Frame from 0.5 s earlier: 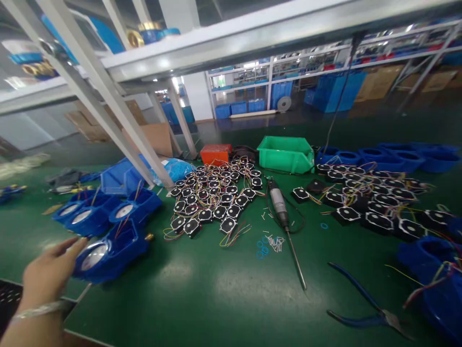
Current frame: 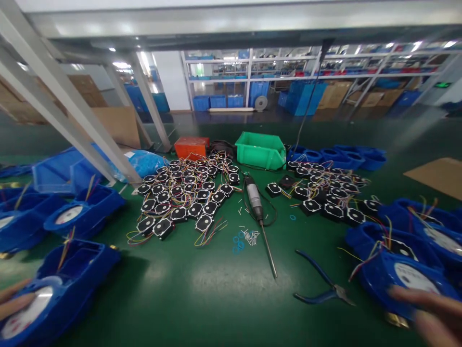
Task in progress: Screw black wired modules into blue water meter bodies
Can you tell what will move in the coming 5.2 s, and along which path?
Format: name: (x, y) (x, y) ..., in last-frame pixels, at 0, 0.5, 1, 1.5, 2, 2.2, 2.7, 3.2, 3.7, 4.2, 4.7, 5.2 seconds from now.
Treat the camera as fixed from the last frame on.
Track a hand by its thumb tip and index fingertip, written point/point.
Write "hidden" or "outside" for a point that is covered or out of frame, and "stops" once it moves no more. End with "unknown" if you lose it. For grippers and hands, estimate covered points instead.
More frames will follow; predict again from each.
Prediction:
blue water meter body: (110, 292) (181, 321) (244, 306) stops
black wired module: (204, 223) (204, 223) (204, 223) (204, 223) (199, 224) (199, 226) (199, 229) (196, 229) (198, 228) (227, 247) (249, 264) (251, 265)

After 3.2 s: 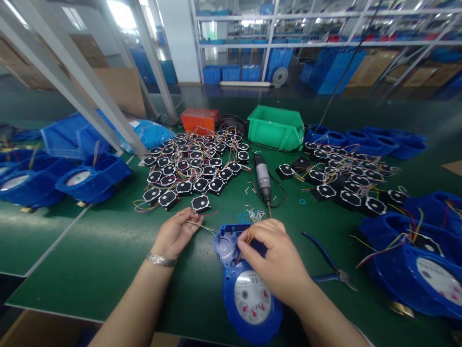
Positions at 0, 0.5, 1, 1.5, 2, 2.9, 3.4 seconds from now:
black wired module: (201, 203) (203, 203) (233, 222) (256, 241) (258, 243) (250, 243) (251, 243)
left hand: (191, 214)/(194, 213) (200, 213)/(200, 215) (218, 239)/(218, 241) (240, 258)/(244, 263) (250, 259)/(247, 264) (254, 247)/(256, 228) (254, 254)/(256, 239)
right hand: (240, 240)/(242, 246) (257, 263)/(252, 264) (275, 281)/(262, 279) (275, 282)/(265, 283) (275, 282)/(265, 284) (272, 280)/(262, 281) (263, 182)/(261, 178)

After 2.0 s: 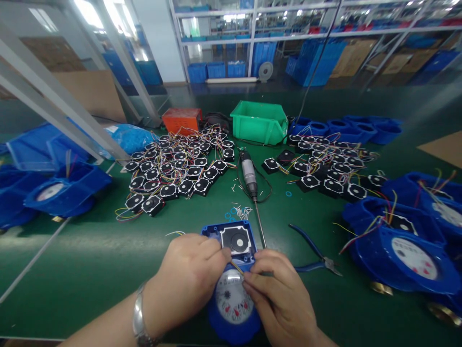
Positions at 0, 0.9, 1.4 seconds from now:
left hand: (228, 257)/(228, 263) (237, 244)/(239, 225) (237, 252)/(240, 236)
right hand: (254, 278)/(244, 281) (250, 276)/(241, 278) (246, 177)/(245, 174)

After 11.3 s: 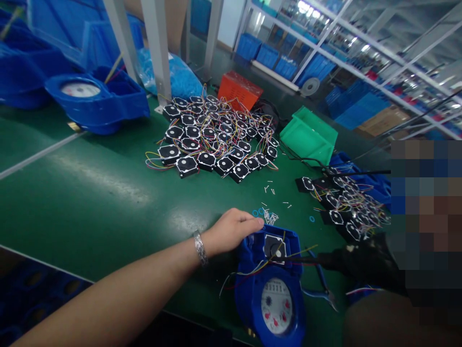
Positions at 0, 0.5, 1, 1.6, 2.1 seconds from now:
blue water meter body: (271, 284) (272, 285) (275, 285) (275, 275) (275, 275)
electric screwdriver: hidden hidden hidden (292, 170) (313, 183)
small pile of silver screws: (270, 217) (270, 217) (270, 217) (270, 217) (275, 198)
left hand: (264, 221)/(252, 238) (264, 221)/(253, 239) (265, 222)/(254, 240) (267, 223)/(260, 241) (265, 224)/(265, 232)

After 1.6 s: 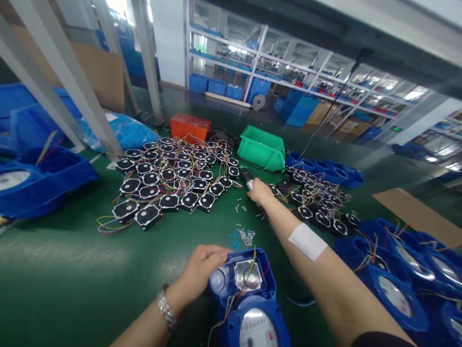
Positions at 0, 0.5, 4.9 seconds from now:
blue water meter body: (249, 304) (252, 302) (334, 254)
electric screwdriver: (250, 184) (264, 188) (264, 188)
blue-handled cutting pliers: (305, 299) (305, 299) (315, 289)
small pile of silver screws: (247, 236) (244, 214) (250, 209)
left hand: (230, 250)/(232, 270) (230, 251)/(237, 256) (15, 192)/(20, 194)
right hand: (249, 188)/(255, 184) (232, 252)/(225, 230) (277, 302)/(267, 278)

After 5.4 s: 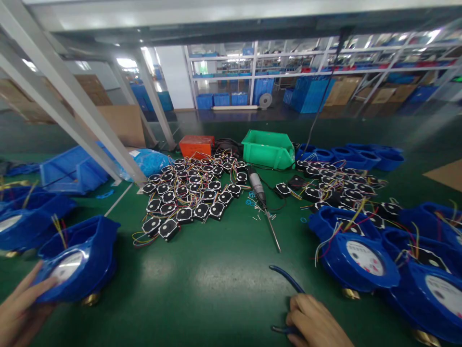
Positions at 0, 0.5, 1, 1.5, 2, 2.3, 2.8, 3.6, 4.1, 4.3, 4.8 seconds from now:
blue water meter body: (126, 255) (177, 321) (251, 295) stops
black wired module: (168, 228) (168, 228) (168, 228) (168, 229) (184, 247) (187, 253) (184, 255) (186, 258) (232, 250) (251, 255) (253, 258)
blue-handled cutting pliers: (296, 304) (285, 299) (313, 292) stops
right hand: (299, 330)/(288, 326) (285, 329)/(270, 272) (294, 305)/(287, 272) (287, 289)/(281, 258) (289, 300)/(282, 259) (287, 299)/(282, 258) (295, 273)/(289, 252) (238, 263)/(240, 267) (268, 307)/(256, 306) (268, 309)/(257, 305) (267, 312)/(258, 307)

